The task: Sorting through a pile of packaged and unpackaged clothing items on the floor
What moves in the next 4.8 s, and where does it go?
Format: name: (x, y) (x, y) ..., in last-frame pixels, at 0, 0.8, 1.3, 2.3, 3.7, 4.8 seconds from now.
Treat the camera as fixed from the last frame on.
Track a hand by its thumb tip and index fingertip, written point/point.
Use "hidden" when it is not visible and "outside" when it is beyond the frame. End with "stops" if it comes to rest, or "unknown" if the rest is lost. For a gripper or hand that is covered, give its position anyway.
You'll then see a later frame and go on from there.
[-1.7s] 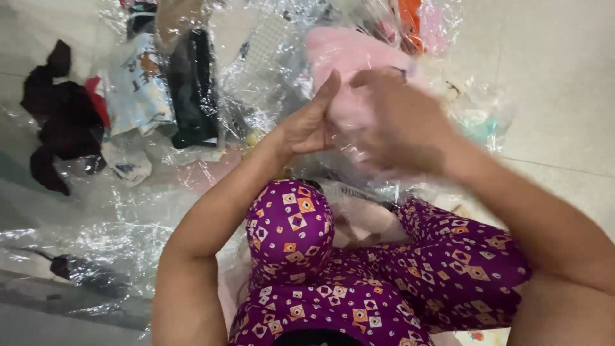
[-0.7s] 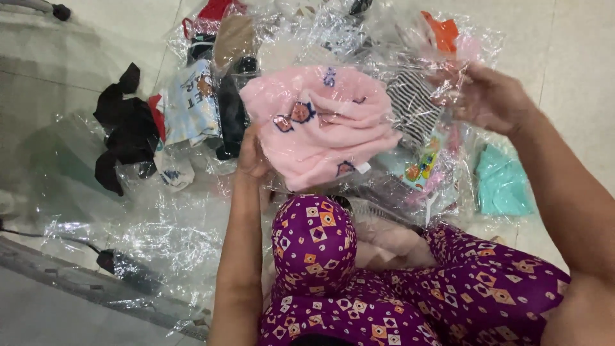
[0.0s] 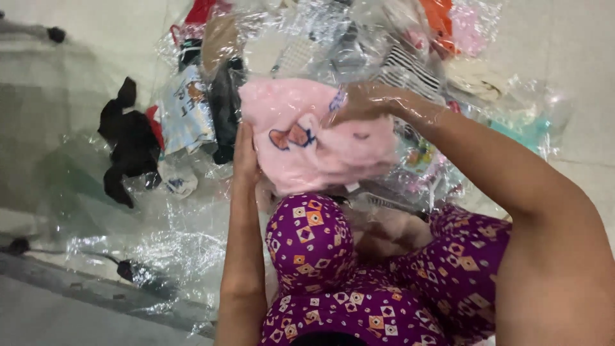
pink fleece garment with strawberry print: (317, 135) (416, 169) (485, 264) hidden (511, 227) (511, 227)
large clear plastic bag for pink garment: (351, 125) (383, 139) (350, 105) (191, 173) (169, 246) (169, 246)
black and white striped garment: (411, 75) (411, 75) (411, 75) hidden (397, 85) (307, 84)
clear plastic bag for striped garment: (411, 85) (411, 85) (411, 85) hidden (385, 107) (324, 109)
left hand: (246, 125)/(252, 114) (335, 95)/(338, 94) (304, 88)/(306, 81) (138, 174)/(141, 168) (352, 90)/(340, 72) (270, 123)/(247, 110)
right hand: (330, 126)/(334, 108) (447, 218)/(441, 215) (488, 307)/(480, 302) (272, 128)/(277, 125) (393, 138)/(397, 106) (388, 83)/(383, 74)

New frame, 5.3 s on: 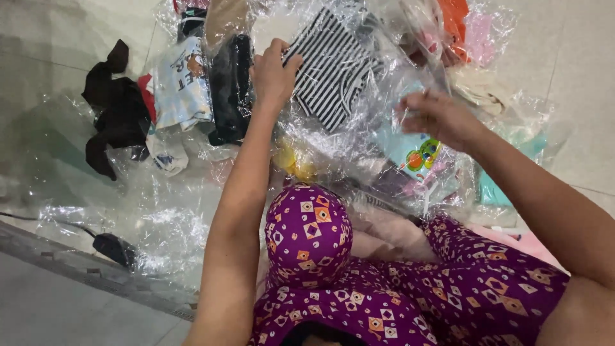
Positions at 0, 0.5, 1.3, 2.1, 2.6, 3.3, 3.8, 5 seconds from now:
black and white striped garment: (332, 67) (263, 118) (271, 107) (302, 99) (309, 98) (329, 112) (475, 142) hidden
clear plastic bag for striped garment: (351, 91) (279, 130) (296, 119) (349, 107) (360, 104) (402, 127) (434, 124) (228, 120)
left hand: (296, 58)/(287, 51) (257, 93)/(236, 74) (208, 90)/(255, 78) (269, 100)/(272, 97) (269, 101)/(279, 94) (282, 93)/(294, 85) (317, 66)/(318, 59) (210, 142)/(210, 126)
right hand: (415, 100)/(405, 100) (344, 160)/(345, 160) (359, 38)/(377, 19) (413, 93)/(437, 87) (468, 52)/(456, 64) (354, 114)/(350, 102) (492, 149)/(483, 140) (330, 148)/(328, 150)

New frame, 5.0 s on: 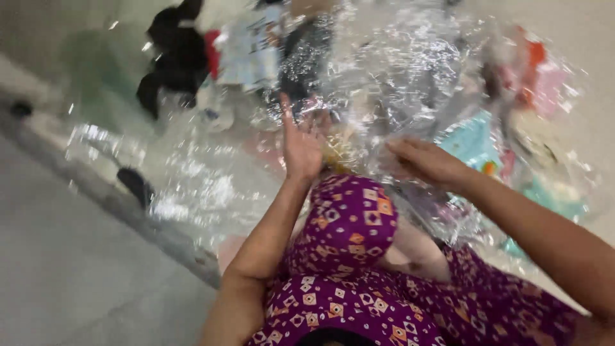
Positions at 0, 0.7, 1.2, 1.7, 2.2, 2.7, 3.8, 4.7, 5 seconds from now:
clear plastic bag for striped garment: (370, 86) (201, 176) (239, 174) stops
cream folded garment: (538, 139) (538, 139) (538, 139) (538, 139) (529, 146) (564, 131) (484, 152) (476, 155) (476, 155)
clear plastic bag for cream garment: (548, 149) (548, 149) (548, 149) (548, 149) (528, 146) (557, 131) (505, 151) (493, 165) (519, 170)
left hand: (280, 118)/(282, 103) (272, 165)/(245, 144) (277, 194)/(257, 189) (455, 147)/(444, 151) (498, 147)/(489, 143) (531, 107)/(545, 112) (440, 163)/(446, 164) (412, 150)/(412, 160) (411, 147)/(416, 157)
right hand: (400, 149)/(392, 151) (292, 174)/(286, 172) (326, 163)/(320, 159) (493, 170)/(518, 140) (477, 178)/(468, 169) (566, 149)/(556, 142) (493, 180)/(532, 147) (513, 171)/(506, 172) (514, 178)/(490, 171)

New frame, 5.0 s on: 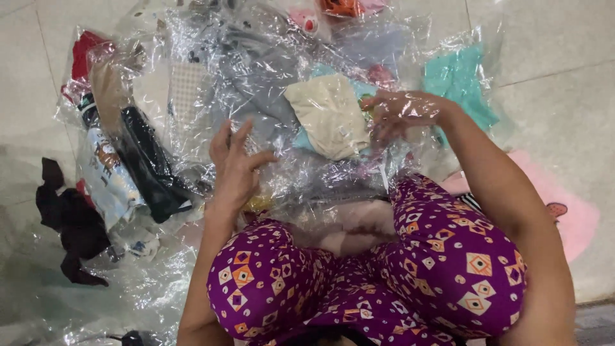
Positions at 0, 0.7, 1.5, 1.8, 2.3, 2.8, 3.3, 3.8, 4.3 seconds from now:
cream folded garment: (327, 115) (419, 103) hidden hidden hidden hidden hidden hidden hidden
clear plastic bag for cream garment: (341, 127) (363, 130) (250, 113) (83, 203) (132, 297) (126, 276) stops
light blue cartoon mouse shirt: (341, 111) (341, 111) (341, 111) (341, 111) (341, 111) (341, 111) (341, 111) (343, 101) (338, 71)
clear plastic bag for blue shirt: (336, 149) (336, 149) (336, 149) (336, 149) (336, 149) (336, 149) (336, 149) (342, 118) (343, 94)
left hand: (263, 154)/(275, 158) (267, 141)/(266, 137) (220, 144)/(229, 140) (139, 217)/(152, 204) (210, 230)/(227, 219) (241, 248)/(229, 230) (244, 128)/(244, 127) (316, 107)/(306, 99) (303, 84)/(304, 81)
right hand: (384, 104)/(366, 105) (405, 136)/(414, 114) (574, 157)/(604, 132) (275, 165)/(290, 154) (212, 219)/(222, 210) (213, 201)/(218, 198) (293, 98)/(295, 95) (381, 103)/(396, 92) (383, 81)/(387, 85)

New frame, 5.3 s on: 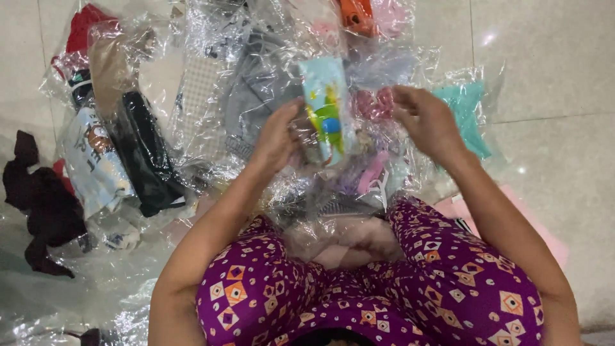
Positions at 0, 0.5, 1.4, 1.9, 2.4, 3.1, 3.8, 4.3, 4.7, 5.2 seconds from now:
light blue cartoon mouse shirt: (327, 109) (315, 118) (329, 125) (370, 122) (473, 257) hidden hidden hidden hidden hidden
clear plastic bag for blue shirt: (332, 125) (337, 128) (346, 139) (383, 156) (374, 160) (129, 185) (87, 291) (105, 275) stops
turquoise garment in clear plastic bag: (463, 117) (463, 117) (463, 117) (463, 117) (463, 117) (463, 117) (463, 117) (463, 117) (463, 117) (447, 110)
left hand: (291, 106)/(297, 99) (269, 115)/(262, 121) (275, 135)/(275, 132) (294, 133)/(291, 130) (315, 126)/(307, 120) (169, 208)/(176, 195) (229, 250)/(203, 234) (216, 200)/(221, 203) (338, 161)/(342, 158) (360, 173)/(368, 168)
right hand: (397, 115)/(397, 90) (401, 106)/(405, 107) (360, 128)/(353, 121) (385, 147)/(385, 126) (493, 261)/(486, 257) (257, 197)/(276, 185) (206, 221)/(205, 211) (340, 124)/(336, 109) (419, 111)/(431, 93) (440, 130)/(450, 114)

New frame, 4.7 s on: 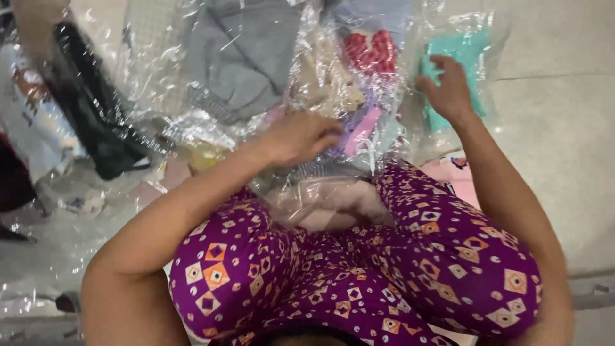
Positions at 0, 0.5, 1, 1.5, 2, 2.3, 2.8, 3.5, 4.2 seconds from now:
turquoise garment in clear plastic bag: (455, 75) (451, 80) (406, 70) (375, 67) (385, 45) (403, 29) (415, 38) (370, 91) (296, 31)
left hand: (335, 140)/(339, 135) (358, 153)/(367, 146) (333, 76)/(314, 47) (310, 78)/(302, 83) (296, 69)/(286, 62) (328, 97)/(322, 89) (351, 56)/(357, 95) (359, 72)/(364, 61) (217, 55)/(288, 44)
right hand: (422, 81)/(437, 61) (441, 103)/(452, 84) (445, 97)/(435, 51) (439, 69)/(448, 43) (389, 94)/(404, 61) (443, 36)/(450, 12) (412, 81)/(398, 60) (401, 61)/(364, 43) (502, 235)/(490, 239)

